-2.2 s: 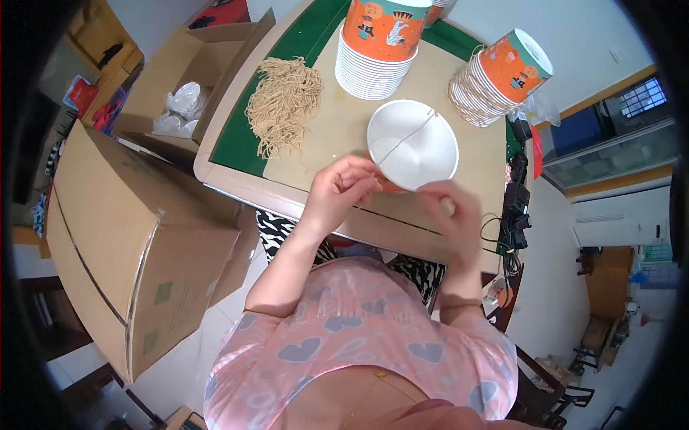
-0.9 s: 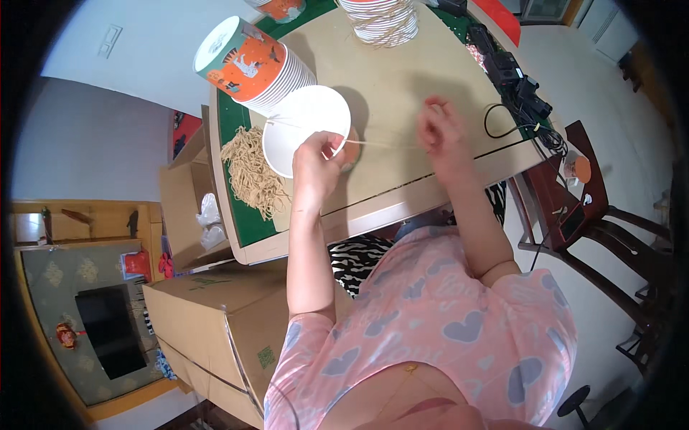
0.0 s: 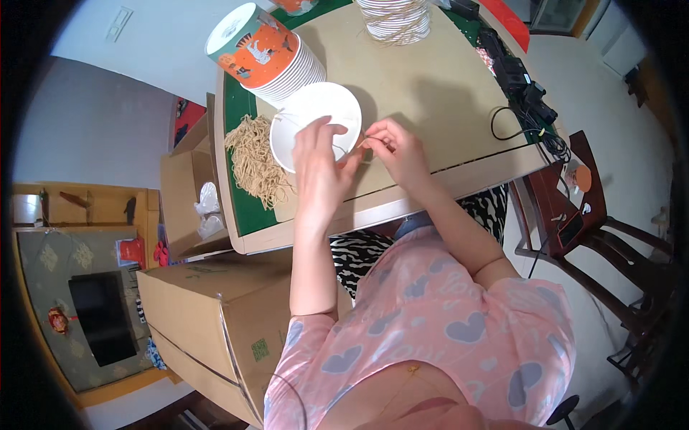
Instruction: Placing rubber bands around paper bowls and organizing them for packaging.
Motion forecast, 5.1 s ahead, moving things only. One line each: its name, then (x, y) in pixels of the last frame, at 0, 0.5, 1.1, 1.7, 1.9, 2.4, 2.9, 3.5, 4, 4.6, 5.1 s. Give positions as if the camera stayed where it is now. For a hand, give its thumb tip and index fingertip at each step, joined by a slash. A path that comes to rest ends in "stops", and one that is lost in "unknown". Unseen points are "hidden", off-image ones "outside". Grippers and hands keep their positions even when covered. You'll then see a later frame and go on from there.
piece of tan twine: (347, 152) (354, 147) (363, 157) (359, 143) (359, 141) (360, 142) (362, 144) (359, 143) (356, 155) (350, 138) (347, 137)
left hand: (350, 150)/(340, 136) (359, 146)/(348, 143) (348, 150)/(340, 136) (345, 146)/(349, 138) (346, 146)/(349, 139) (347, 146)/(347, 136) (353, 149)/(356, 138) (345, 143)/(347, 136) (346, 147)/(348, 135) (342, 136)/(341, 133) (351, 165)/(345, 142)
right hand: (369, 141)/(367, 132) (366, 138)/(367, 134) (385, 141)/(383, 135) (376, 142)/(378, 141) (373, 142)/(377, 143) (369, 141)/(374, 139) (374, 143)/(377, 138) (371, 144)/(373, 141) (366, 145)/(371, 143) (364, 132)/(365, 124) (358, 130)/(359, 124)

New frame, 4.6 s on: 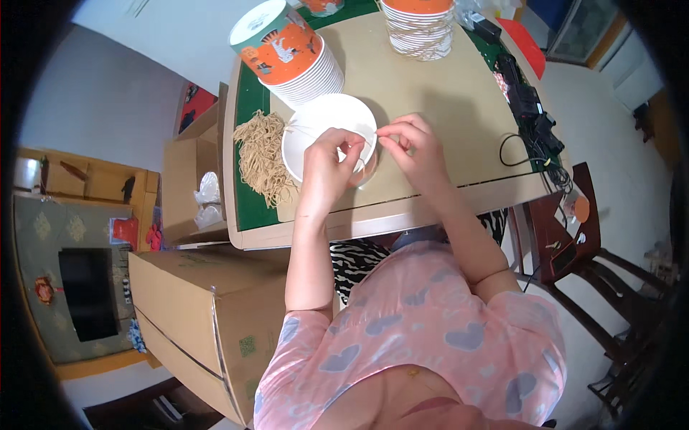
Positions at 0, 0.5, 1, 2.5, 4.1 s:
orange paper bowl with white inside: (329, 139) (326, 138) (337, 139) (349, 129) (347, 150)
piece of tan twine: (366, 148) (363, 147) (378, 148) (327, 137) (370, 159)
left hand: (359, 146)/(359, 142) (364, 175)/(361, 152) (370, 155)/(364, 138) (386, 153)/(386, 148) (385, 163)/(388, 159)
right hand: (381, 145)/(383, 136) (375, 141)/(376, 135) (381, 135)/(383, 132) (398, 134)/(395, 132) (401, 161)/(396, 153)

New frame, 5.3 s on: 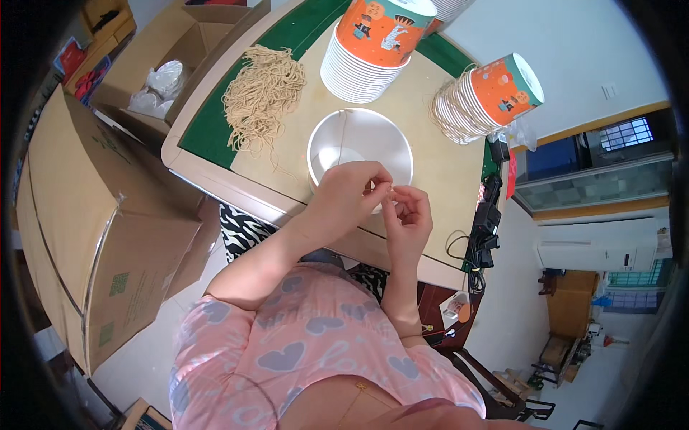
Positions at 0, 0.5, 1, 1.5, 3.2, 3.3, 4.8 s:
orange paper bowl with white inside: (360, 159) (361, 168) (358, 172) (355, 164) (483, 113) (517, 101) hidden
piece of tan twine: (341, 145) (336, 149) (332, 156) (333, 151) hidden hidden hidden
left hand: (387, 189)/(385, 185) (386, 187)/(384, 183) (385, 189)/(384, 189) (394, 187)/(391, 182) (366, 166)/(372, 152) (371, 207)/(382, 198) (534, 391)/(544, 368)
right hand: (386, 196)/(392, 192) (391, 191)/(390, 186) (389, 194)/(390, 186) (401, 191)/(405, 187) (533, 128)/(535, 115) (570, 121)/(574, 108) (494, 327)/(491, 328)

